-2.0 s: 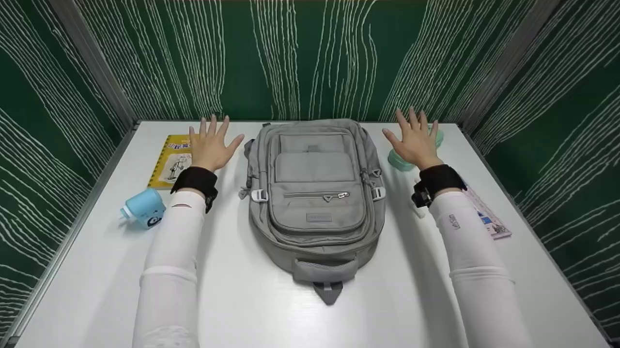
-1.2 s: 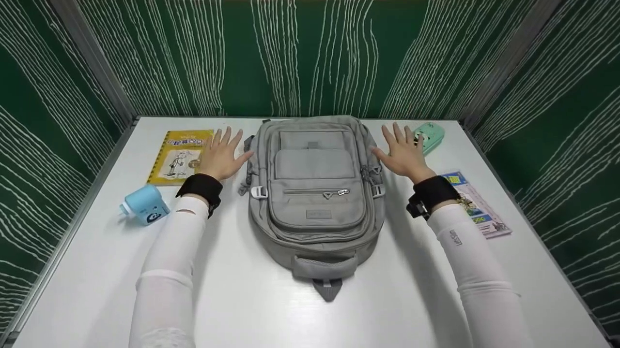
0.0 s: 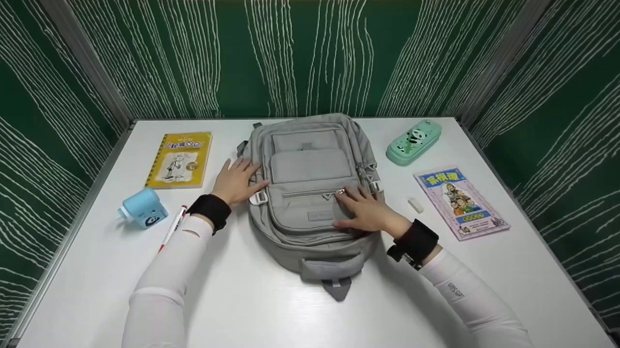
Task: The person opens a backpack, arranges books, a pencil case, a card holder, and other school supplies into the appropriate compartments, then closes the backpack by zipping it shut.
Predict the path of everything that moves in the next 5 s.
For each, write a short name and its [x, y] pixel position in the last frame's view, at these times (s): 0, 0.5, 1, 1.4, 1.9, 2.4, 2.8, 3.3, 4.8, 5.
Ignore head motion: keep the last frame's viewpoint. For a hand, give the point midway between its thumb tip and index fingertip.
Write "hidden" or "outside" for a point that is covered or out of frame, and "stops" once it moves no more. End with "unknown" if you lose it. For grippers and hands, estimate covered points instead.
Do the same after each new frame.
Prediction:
gray backpack: [313, 189] [310, 186] [309, 184] [310, 183] [311, 181] [301, 175] stops
left hand: [276, 171] [271, 188] [274, 205] [276, 189] [287, 182] [277, 192] stops
right hand: [348, 206] [354, 196] [362, 186] [362, 195] [344, 219] [350, 203] [354, 196] [336, 200] [310, 229] [314, 229]

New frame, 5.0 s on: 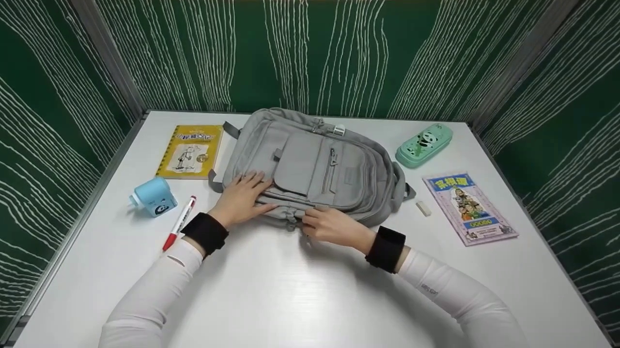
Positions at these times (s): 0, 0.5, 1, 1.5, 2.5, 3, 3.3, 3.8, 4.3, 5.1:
right hand: [321, 227] [330, 226] [346, 232] [372, 231] [411, 208] [410, 209] [410, 208] [411, 208] [416, 204] [417, 206]

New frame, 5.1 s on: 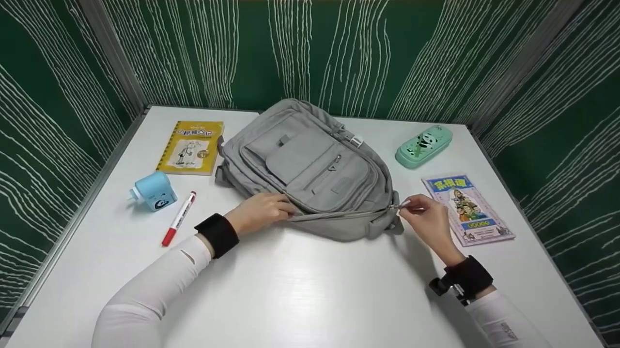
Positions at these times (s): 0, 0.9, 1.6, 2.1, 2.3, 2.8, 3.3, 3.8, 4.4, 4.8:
left hand: [300, 214] [332, 224] [327, 230] [293, 225] [281, 220] [287, 224] [332, 230] [329, 233] [314, 238] [310, 240]
right hand: [416, 206] [403, 204] [409, 202] [414, 204] [410, 206] [404, 210] [400, 207] [405, 193] [405, 178] [403, 173]

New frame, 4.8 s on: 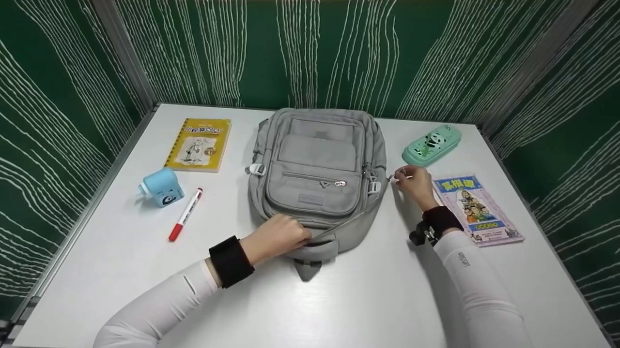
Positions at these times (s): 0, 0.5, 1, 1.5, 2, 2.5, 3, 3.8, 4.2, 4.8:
yellow book: [199, 145] [199, 145] [199, 145] [199, 145] [199, 145] [199, 145] [199, 145] [199, 145] [201, 145] [217, 152]
left hand: [315, 239] [315, 237] [299, 229] [311, 230] [313, 231] [312, 226] [270, 163] [236, 164] [240, 167] [245, 164]
right hand: [410, 173] [407, 174] [373, 183] [343, 234] [345, 234] [350, 231] [352, 212] [355, 189] stops

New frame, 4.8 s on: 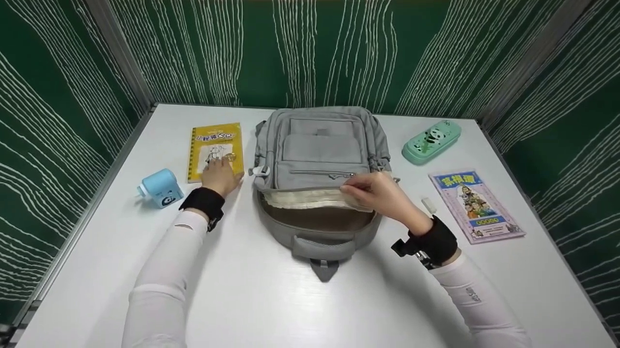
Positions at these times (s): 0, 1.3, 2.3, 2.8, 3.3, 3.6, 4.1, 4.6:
yellow book: [216, 152] [220, 148] [213, 150] [212, 195] [210, 227] [236, 232] [268, 229] [304, 213]
left hand: [244, 163] [221, 156] [204, 154] [196, 197] [192, 228] [219, 230] [255, 223] [295, 204]
right hand: [354, 190] [354, 194] [353, 183] [355, 176] [356, 168] [357, 168] [357, 170] [358, 177]

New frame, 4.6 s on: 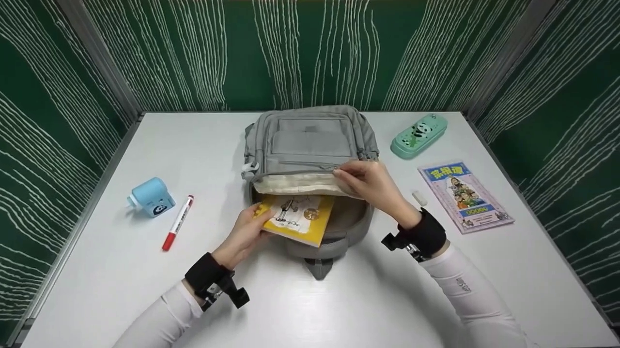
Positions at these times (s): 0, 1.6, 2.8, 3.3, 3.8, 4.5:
left hand: [286, 205] [305, 182] [311, 185] [307, 195] stops
right hand: [347, 174] [350, 180] [347, 190] [345, 191] [360, 191] [459, 186]

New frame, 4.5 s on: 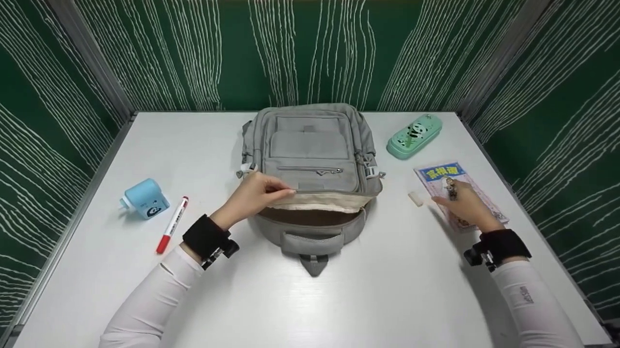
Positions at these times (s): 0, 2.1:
right hand: [455, 186] [499, 198]

